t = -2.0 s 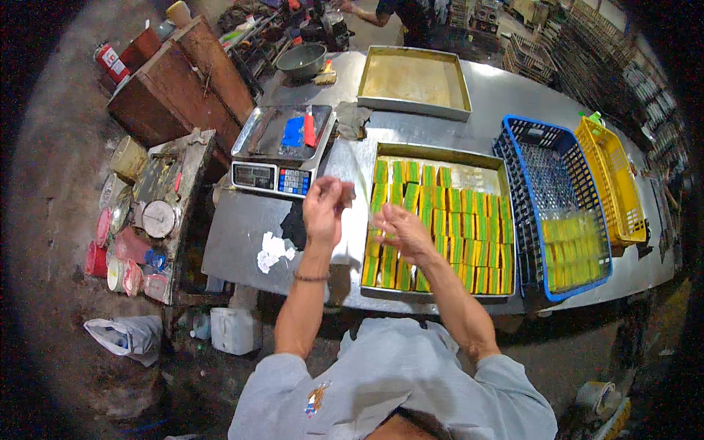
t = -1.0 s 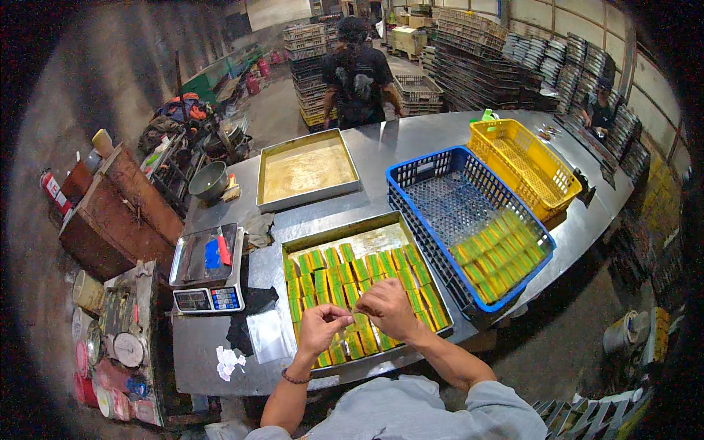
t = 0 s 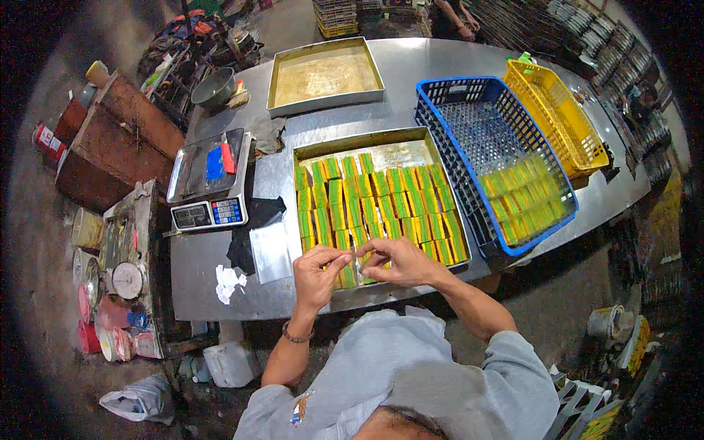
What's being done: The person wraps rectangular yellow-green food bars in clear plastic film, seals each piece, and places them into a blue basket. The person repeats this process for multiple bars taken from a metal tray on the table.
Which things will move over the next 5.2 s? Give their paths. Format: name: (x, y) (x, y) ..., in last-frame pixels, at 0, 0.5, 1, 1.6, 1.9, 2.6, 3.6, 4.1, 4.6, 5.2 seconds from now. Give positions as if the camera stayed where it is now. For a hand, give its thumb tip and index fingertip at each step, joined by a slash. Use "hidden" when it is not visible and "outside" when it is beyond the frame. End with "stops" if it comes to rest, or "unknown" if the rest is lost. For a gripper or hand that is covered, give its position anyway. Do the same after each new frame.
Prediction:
yellow-green layered cake slice: (366, 163) (366, 163) (366, 163) (372, 162) (380, 150) (361, 212) (367, 244) (379, 225) (391, 216) (408, 207)
clear plastic wrapper: (356, 258) (328, 246) (332, 252) (279, 256) (262, 271) (275, 266) (301, 211) (312, 202) (339, 173) (382, 134)
left hand: (348, 258)/(346, 253) (329, 252)/(306, 231) (319, 246)/(338, 243) (247, 264)/(259, 255) (231, 274)/(242, 268) (240, 266)/(252, 261) (248, 199)/(268, 195) (254, 177)/(286, 165) (334, 212)/(336, 190) (350, 181)/(345, 169)
right hand: (365, 275)/(362, 263) (362, 265)/(343, 253) (374, 280)/(342, 248) (367, 169)/(383, 172) (387, 147)/(387, 151) (378, 219)/(379, 182) (372, 282)/(360, 212) (391, 257)/(377, 186) (385, 257)/(394, 168) (399, 238)/(412, 163)

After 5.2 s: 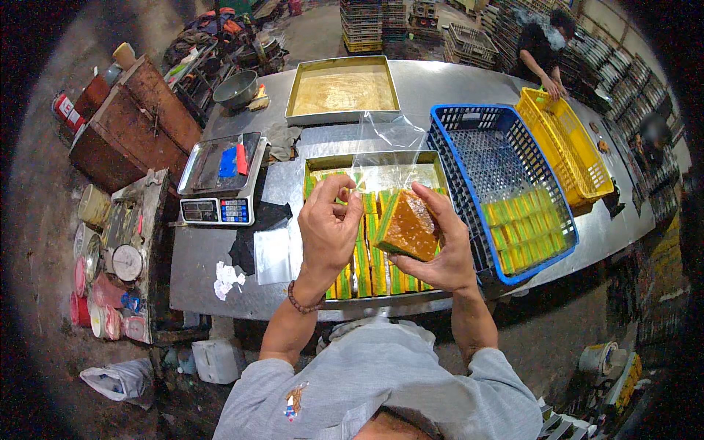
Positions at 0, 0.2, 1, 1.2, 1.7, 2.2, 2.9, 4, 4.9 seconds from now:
yellow-green layered cake slice: (407, 225) (407, 225) (402, 224) (402, 223) (389, 217) (370, 199) (360, 215) (343, 222) (244, 323)
clear plastic wrapper: (391, 154) (384, 163) (333, 192) (346, 190) (340, 163) (326, 155) (333, 193) (301, 214) (245, 319)
left hand: (356, 195)/(352, 184) (361, 200)/(357, 194) (363, 233)/(364, 226) (364, 236)/(363, 226) (347, 230)/(354, 221) (349, 224)/(346, 219) (366, 247)/(335, 178) (346, 259)/(311, 180) (262, 331)/(268, 336)
right hand: (396, 255)/(416, 184) (395, 257)/(416, 185) (389, 259)/(409, 178) (385, 251)/(408, 183) (367, 243)/(400, 186) (353, 219)/(384, 170) (398, 236)/(383, 159) (405, 197)/(363, 161) (253, 330)/(255, 320)

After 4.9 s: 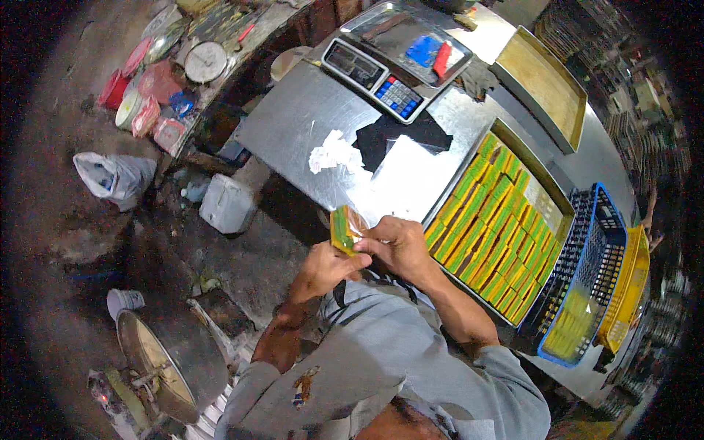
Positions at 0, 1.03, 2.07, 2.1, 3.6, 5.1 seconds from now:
yellow-green layered cake slice: (348, 230) (312, 240) (324, 210) (328, 209) (540, 306) (563, 392)
clear plastic wrapper: (352, 228) (301, 234) (318, 200) (323, 199) (543, 306) (564, 399)
small white paper label: hidden hidden (364, 166) (363, 168) (524, 290) hidden
left hand: (366, 255)/(359, 259) (327, 252)/(308, 221) (331, 226)/(331, 190) (336, 224)/(339, 186) (518, 314)/(533, 293) (597, 285)/(577, 290)
right hand: (358, 249)/(367, 238) (332, 195)/(336, 199) (360, 165)/(367, 160) (360, 169)/(368, 163) (547, 329)/(549, 316) (562, 406)/(560, 404)

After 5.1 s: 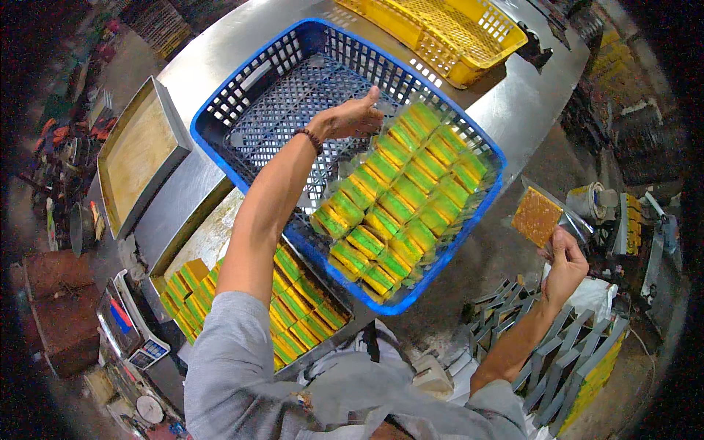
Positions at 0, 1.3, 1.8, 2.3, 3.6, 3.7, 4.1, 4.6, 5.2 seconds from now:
yellow-green layered cake slice: (537, 217) (346, 207) (326, 183) (399, 61) (394, 103) (421, 89) (412, 88) (400, 87) (400, 87)
clear plastic wrapper: (550, 218) (369, 194) (347, 171) (413, 54) (396, 101) (423, 86) (414, 86) (403, 85) (403, 85)
clear plastic wrapper: hidden hidden hidden hidden hidden hidden (204, 352) (204, 348) (204, 382)
left hand: (377, 90)/(385, 121) (331, 201)/(319, 195) (323, 201)/(320, 202) (342, 155)/(343, 161) (205, 375)/(213, 352) (208, 362)/(213, 349) (213, 384)/(213, 387) (191, 351)/(192, 352) (205, 389)/(205, 381)
right hand: (559, 232)/(556, 227) (378, 209)/(380, 200) (355, 173)/(355, 167) (418, 56)/(425, 53) (390, 96)/(391, 89) (417, 78)/(409, 76) (289, 187)/(277, 175) (252, 352)/(252, 344) (182, 369)/(180, 356)

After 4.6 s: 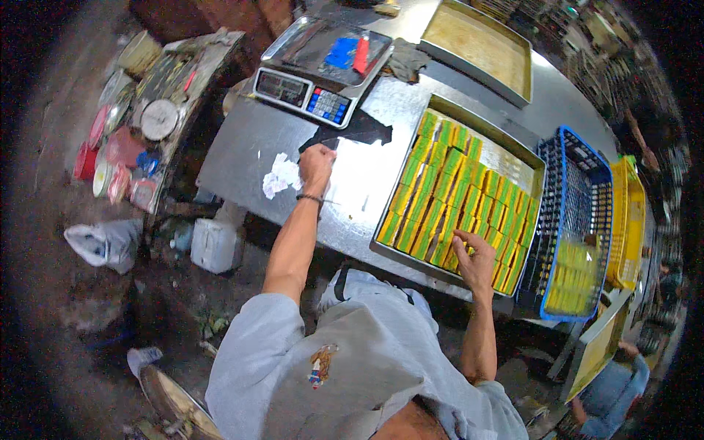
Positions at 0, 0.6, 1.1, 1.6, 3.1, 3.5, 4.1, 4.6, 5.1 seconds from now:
clear plastic wrapper: (352, 170) (370, 193) (447, 235) (467, 248) (482, 237) (462, 235) (463, 234) (458, 240) (457, 238)
left hand: (334, 154)/(328, 155) (360, 197)/(359, 193) (446, 223)/(442, 221) (468, 250)/(467, 245) (469, 234)/(466, 228) (459, 225)/(455, 224) (471, 228)/(463, 226) (470, 251)/(467, 245) (440, 205)/(453, 195)
right hand: (456, 239)/(458, 234) (417, 168)/(414, 158) (452, 241)/(460, 235) (471, 254)/(478, 252) (485, 251)/(492, 245) (453, 264)/(459, 261) (451, 255)/(459, 239) (442, 262)/(444, 244) (438, 275)/(449, 235)

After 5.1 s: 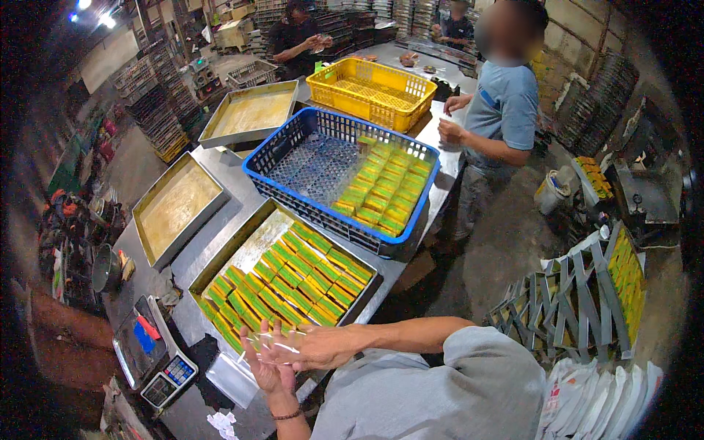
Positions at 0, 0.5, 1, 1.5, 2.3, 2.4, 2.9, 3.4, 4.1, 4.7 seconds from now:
yellow-green layered cake slice: (234, 275) (234, 275) (234, 275) (234, 275) (234, 275) (234, 275) (247, 265) (244, 256) (278, 325) (248, 391)
clear plastic wrapper: (272, 345) (239, 370) (245, 414) (307, 418) outside outside outside outside (222, 406) (205, 360)
left hand: (241, 352)/(247, 328) (210, 373)/(216, 371) (219, 413)/(225, 411) (278, 417)/(285, 416) outside outside outside outside (198, 399)/(203, 400) (170, 355)/(177, 357)
right hand: (298, 370)/(264, 355) (382, 298)/(365, 276) (373, 372)/(347, 363) (360, 411)/(352, 405) (263, 403)/(260, 397) (262, 373)/(258, 363) (244, 276)/(237, 254) (243, 257)/(240, 247) (281, 335)/(277, 299) (260, 419)/(229, 375)

